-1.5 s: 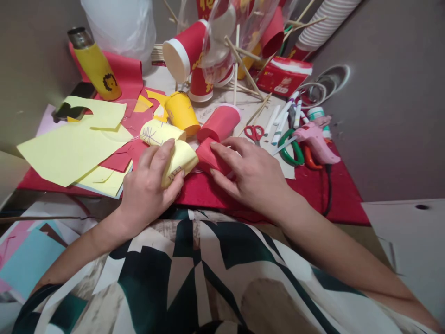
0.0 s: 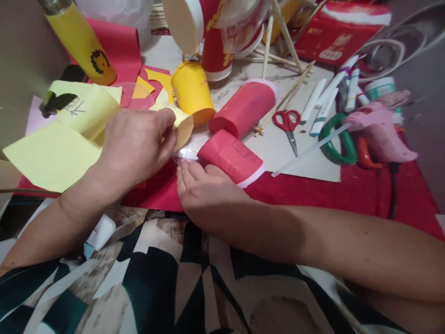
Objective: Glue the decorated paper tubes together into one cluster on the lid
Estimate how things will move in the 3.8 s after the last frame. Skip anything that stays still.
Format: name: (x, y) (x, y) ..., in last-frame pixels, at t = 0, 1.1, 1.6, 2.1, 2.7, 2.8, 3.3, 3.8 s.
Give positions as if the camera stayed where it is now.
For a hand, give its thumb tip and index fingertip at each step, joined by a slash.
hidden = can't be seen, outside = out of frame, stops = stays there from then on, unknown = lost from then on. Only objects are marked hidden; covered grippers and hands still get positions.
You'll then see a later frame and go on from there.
pale yellow paper tube with writing: (174, 126) (165, 131) (167, 140) (170, 137) (174, 133) (174, 130) (176, 137) (189, 153)
orange-yellow paper tube: (192, 93) (192, 93) (192, 93) (184, 114) (189, 111) (189, 112) (190, 116) (186, 118)
left hand: (171, 133)/(165, 140) (161, 101)/(160, 102) (158, 140)/(163, 114) unknown
right hand: (186, 184)/(182, 176) (195, 187)/(192, 183) (217, 128)/(203, 127) (183, 117)/(165, 108) (191, 112)/(171, 104) (191, 111)/(170, 108) (188, 112)/(176, 116) (182, 114)/(173, 117)

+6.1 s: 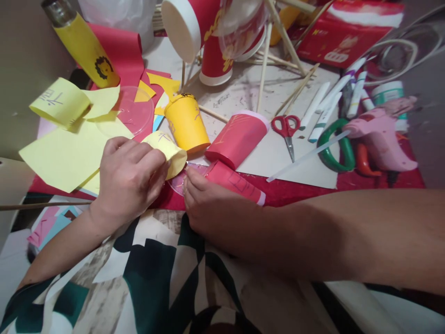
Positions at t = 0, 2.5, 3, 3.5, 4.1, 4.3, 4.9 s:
pale yellow paper tube with writing: (165, 154) (147, 150) (153, 153) (152, 159) (148, 163) (148, 162) (146, 159)
orange-yellow paper tube: (186, 123) (186, 123) (186, 123) (171, 127) (180, 132) (179, 130) (167, 125)
left hand: (165, 162)/(159, 174) (149, 147)/(135, 150) (142, 157)/(137, 150) (146, 140)/(134, 111) (145, 147)/(140, 130) (144, 149)/(140, 131) (147, 166)/(145, 126)

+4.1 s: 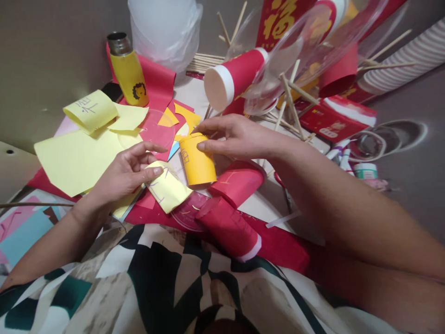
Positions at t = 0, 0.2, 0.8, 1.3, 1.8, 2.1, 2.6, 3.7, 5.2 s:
pale yellow paper tube with writing: (168, 186) (168, 185) (166, 182) (167, 185) (175, 188) (175, 190) (175, 194) (185, 192) (171, 193)
orange-yellow paper tube: (197, 161) (197, 159) (189, 153) stops
red paper tube with pale rim: (229, 228) (229, 228) (229, 228) (229, 228) (241, 208) (241, 208) (252, 195) stops
clear round plastic lid: (192, 211) (192, 211) (192, 211) (192, 211) (201, 206) (201, 207) (206, 207) stops
left hand: (170, 172)/(167, 153) (167, 172)/(167, 154) (166, 189)/(172, 151) (172, 186)/(168, 159) (179, 185)/(170, 162) (178, 190)/(171, 167) (173, 222)/(172, 183) (182, 205)/(192, 198) (160, 193)/(178, 195)
right hand: (199, 148)/(189, 141) (202, 148)/(188, 134) (195, 177)/(185, 180) (248, 239)/(247, 205) (195, 237)/(184, 215) (187, 237)/(184, 213) (179, 238)/(182, 209) (185, 235)/(188, 208) (231, 227)/(212, 197)

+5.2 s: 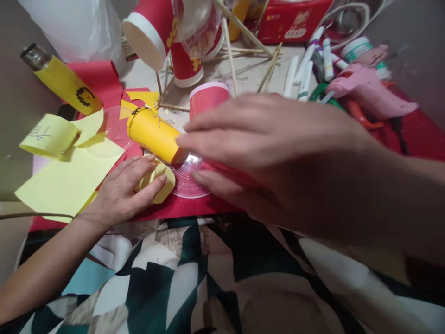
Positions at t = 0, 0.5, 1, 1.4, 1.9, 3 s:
pale yellow paper tube with writing: (157, 180) (157, 181) (151, 171) (165, 171) (162, 168) (165, 171)
orange-yellow paper tube: (156, 135) (143, 133) (152, 132) stops
left hand: (148, 185)/(163, 178) (153, 186)/(159, 178) (153, 188)/(158, 158) (170, 183)/(171, 155) (165, 177)/(168, 155) (171, 163)/(160, 161)
right hand: (196, 171)/(176, 156) (149, 152)/(139, 145) unknown

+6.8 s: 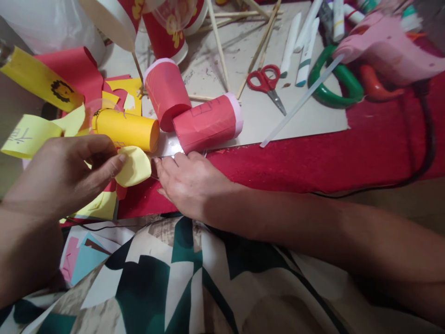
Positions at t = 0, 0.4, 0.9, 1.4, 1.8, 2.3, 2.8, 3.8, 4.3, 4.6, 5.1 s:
pale yellow paper tube with writing: (130, 166) (125, 169) (136, 166) (140, 156) (109, 152) (115, 146) (118, 145) (114, 143) (118, 144) (102, 149) (133, 148)
orange-yellow paper tube: (126, 130) (126, 130) (126, 130) (138, 118) (129, 114) (142, 116) (131, 112) (125, 106) (125, 106) (132, 116) (141, 115)
left hand: (125, 159)/(116, 169) (97, 147)/(89, 132) (120, 164)/(106, 134) (112, 154)/(103, 122) (84, 137)/(69, 116) (104, 147)/(94, 108) (111, 142)/(106, 109) (112, 140)/(108, 111) (109, 141)/(107, 113) (92, 151)/(82, 140) (137, 153)/(131, 137)
right hand: (159, 183)/(159, 169) (160, 187)/(161, 170) (127, 137)/(125, 110) (110, 110)/(118, 113) (106, 93)/(120, 103) (119, 92)/(129, 104) (113, 94)/(114, 92) (124, 165)/(93, 133) (133, 162)/(93, 128) (127, 113)/(117, 90) (124, 96)/(131, 95)

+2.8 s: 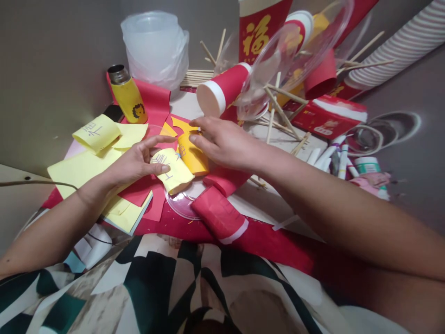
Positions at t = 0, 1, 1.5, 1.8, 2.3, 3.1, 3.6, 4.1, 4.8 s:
pale yellow paper tube with writing: (172, 171) (168, 167) (171, 170) (165, 173) (181, 178) (182, 175) (182, 173) (181, 173) (182, 169)
left hand: (174, 171)/(177, 141) (172, 168)/(178, 145) (170, 168)/(176, 145) (163, 176)/(157, 162) (189, 189)/(187, 172) (195, 190)/(188, 171) (194, 193)/(188, 172) (194, 192)/(188, 174) (198, 186)/(189, 170)
right hand: (191, 138)/(186, 131) (169, 189)/(158, 154) (179, 192)/(164, 153) (195, 156)/(191, 132) (194, 140)/(197, 139) (197, 139)/(198, 141) (201, 155)/(192, 137) (200, 169)/(188, 156) (208, 169)/(196, 156)

